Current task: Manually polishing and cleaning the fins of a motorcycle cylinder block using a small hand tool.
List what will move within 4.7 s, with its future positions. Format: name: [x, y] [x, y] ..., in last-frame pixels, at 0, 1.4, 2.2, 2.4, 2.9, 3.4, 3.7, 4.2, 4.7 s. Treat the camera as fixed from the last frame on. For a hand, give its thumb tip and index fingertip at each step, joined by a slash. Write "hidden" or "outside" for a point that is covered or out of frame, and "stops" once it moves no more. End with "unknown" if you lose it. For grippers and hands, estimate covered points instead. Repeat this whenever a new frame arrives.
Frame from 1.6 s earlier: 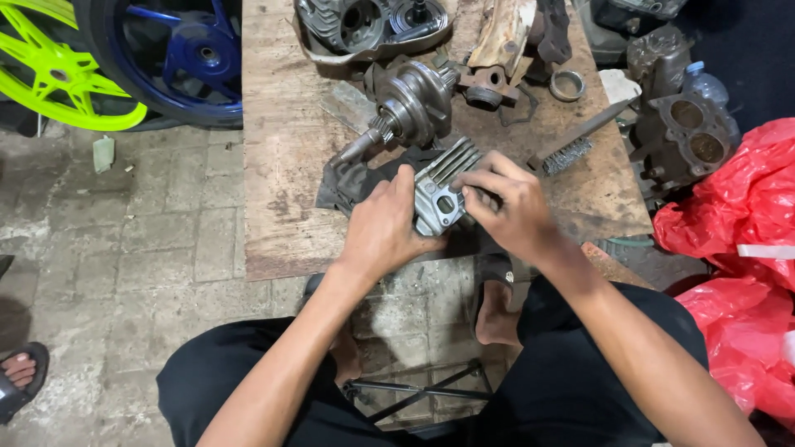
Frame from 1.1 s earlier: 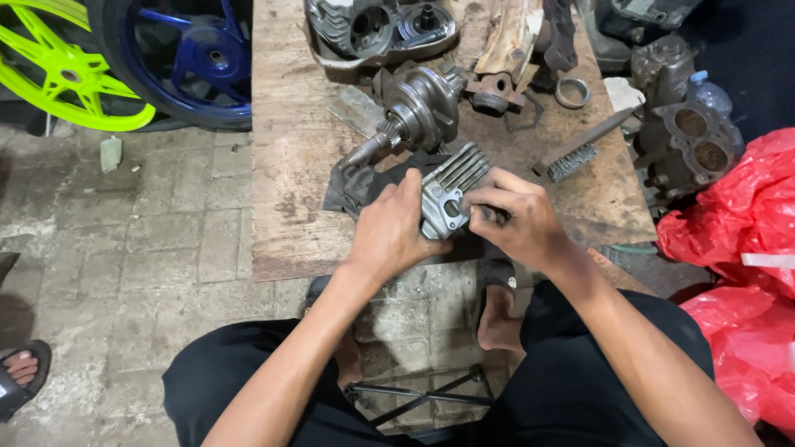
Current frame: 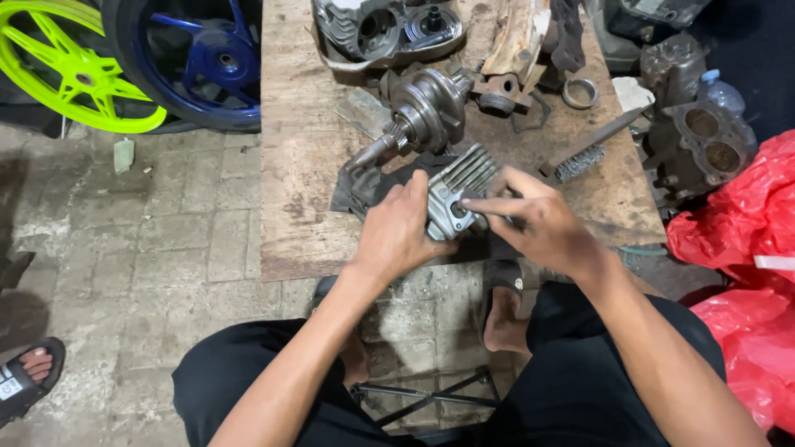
small dark abrasive tool: [509, 216] [496, 198] [493, 201] [488, 200] [496, 191] [493, 196] [503, 194] [512, 202] [505, 194]

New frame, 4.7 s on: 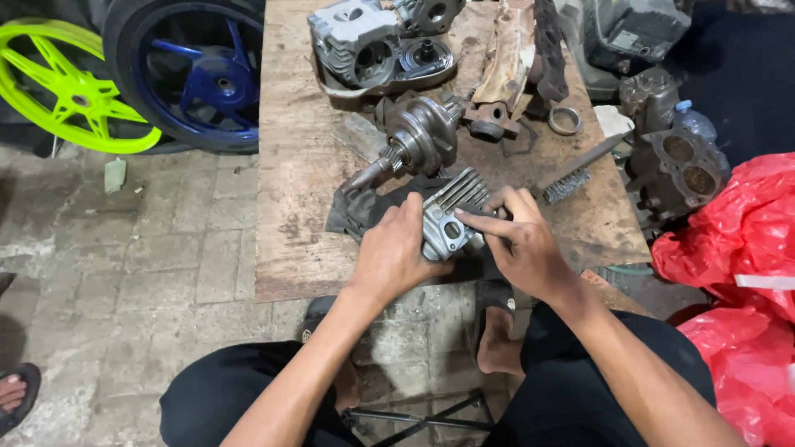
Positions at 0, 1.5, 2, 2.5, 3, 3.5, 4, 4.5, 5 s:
small dark abrasive tool: [498, 215] [495, 225] [483, 231] [483, 238] [484, 245] [484, 252] [531, 210] [486, 221] [497, 218]
right hand: [485, 218]/[455, 216] [484, 241]/[452, 225] [485, 249]/[453, 224] [481, 245]/[454, 221] [458, 251]/[450, 247] [467, 240]/[461, 234] [507, 190]/[504, 184] [468, 210]/[461, 203] [480, 213]/[480, 206]

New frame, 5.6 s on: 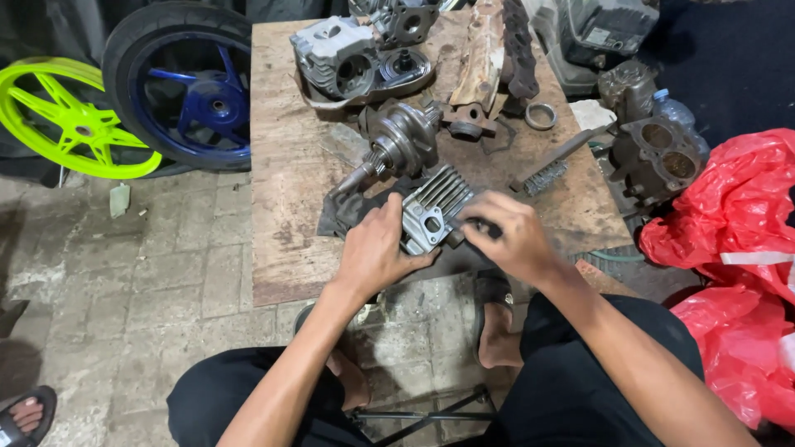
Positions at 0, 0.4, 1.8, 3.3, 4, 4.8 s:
small dark abrasive tool: [481, 227] [469, 236] [472, 242] [475, 249] [480, 244] [465, 276]
right hand: [462, 222]/[458, 215] [449, 229]/[444, 222] [450, 236]/[445, 231] [456, 241]/[445, 233] [463, 235]/[450, 224] [438, 275]/[432, 263]

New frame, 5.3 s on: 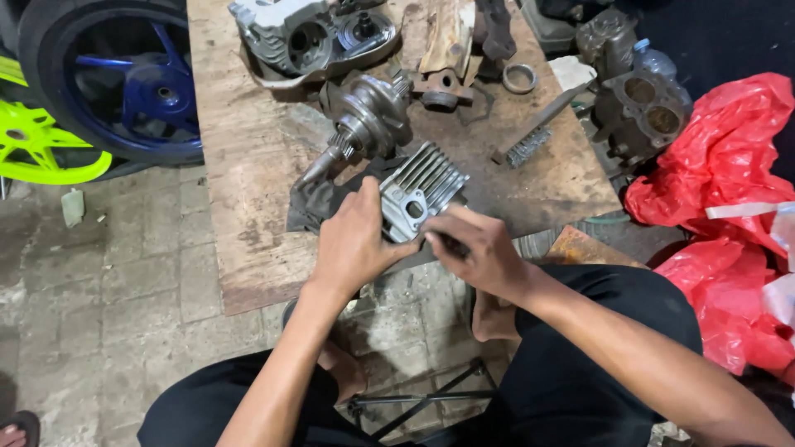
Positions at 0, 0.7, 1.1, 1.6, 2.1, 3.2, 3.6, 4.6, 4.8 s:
small dark abrasive tool: [448, 243] [434, 251] [470, 211] [454, 213] [459, 225] [442, 248] [456, 234] [464, 217] [449, 239]
right hand: [429, 233]/[419, 228] [416, 245]/[409, 237] [445, 207]/[445, 201] [429, 209]/[431, 202] [433, 218]/[429, 209] [422, 240]/[421, 233] [431, 225]/[429, 216] [439, 207]/[437, 201] [425, 233]/[426, 221]

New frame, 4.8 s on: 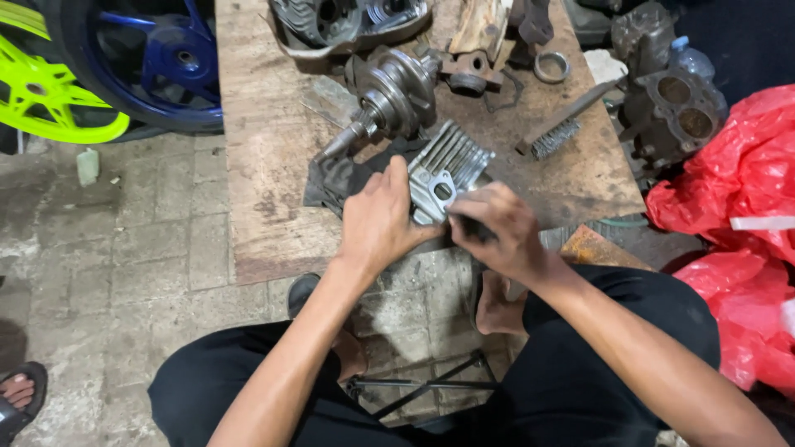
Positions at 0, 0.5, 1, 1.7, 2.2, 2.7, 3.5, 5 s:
small dark abrasive tool: [471, 227] [486, 204] [477, 227] [502, 176] [479, 208] [470, 204] [463, 205] [459, 212]
right hand: [447, 219]/[449, 207] [464, 193]/[464, 184] [452, 216]/[454, 207] [496, 171]/[499, 164] [464, 207]/[477, 171] [457, 199]/[461, 189] [466, 196]/[466, 192] [460, 203]/[462, 200]

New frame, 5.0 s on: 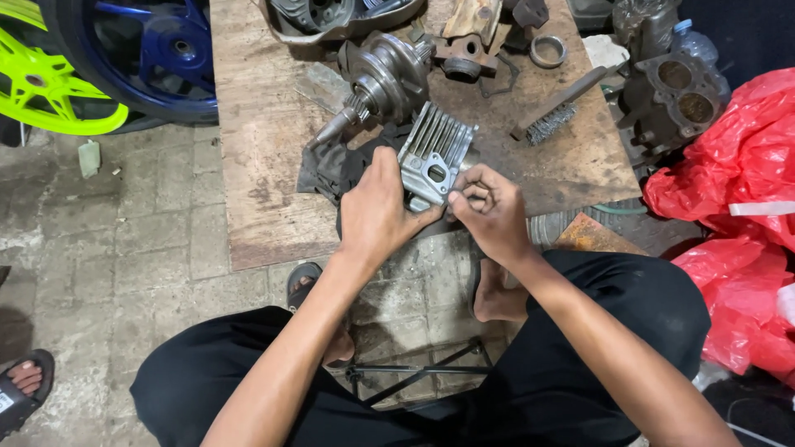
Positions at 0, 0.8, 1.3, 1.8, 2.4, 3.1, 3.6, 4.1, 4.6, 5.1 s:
right hand: [454, 194]/[457, 191] [460, 189]/[461, 186] [454, 191]/[456, 190] [446, 195]/[453, 192] [446, 193]/[451, 192] [447, 194]/[454, 191] [449, 194]/[456, 191] [441, 197]/[451, 191] [450, 194]/[457, 187] [465, 173]/[467, 166]

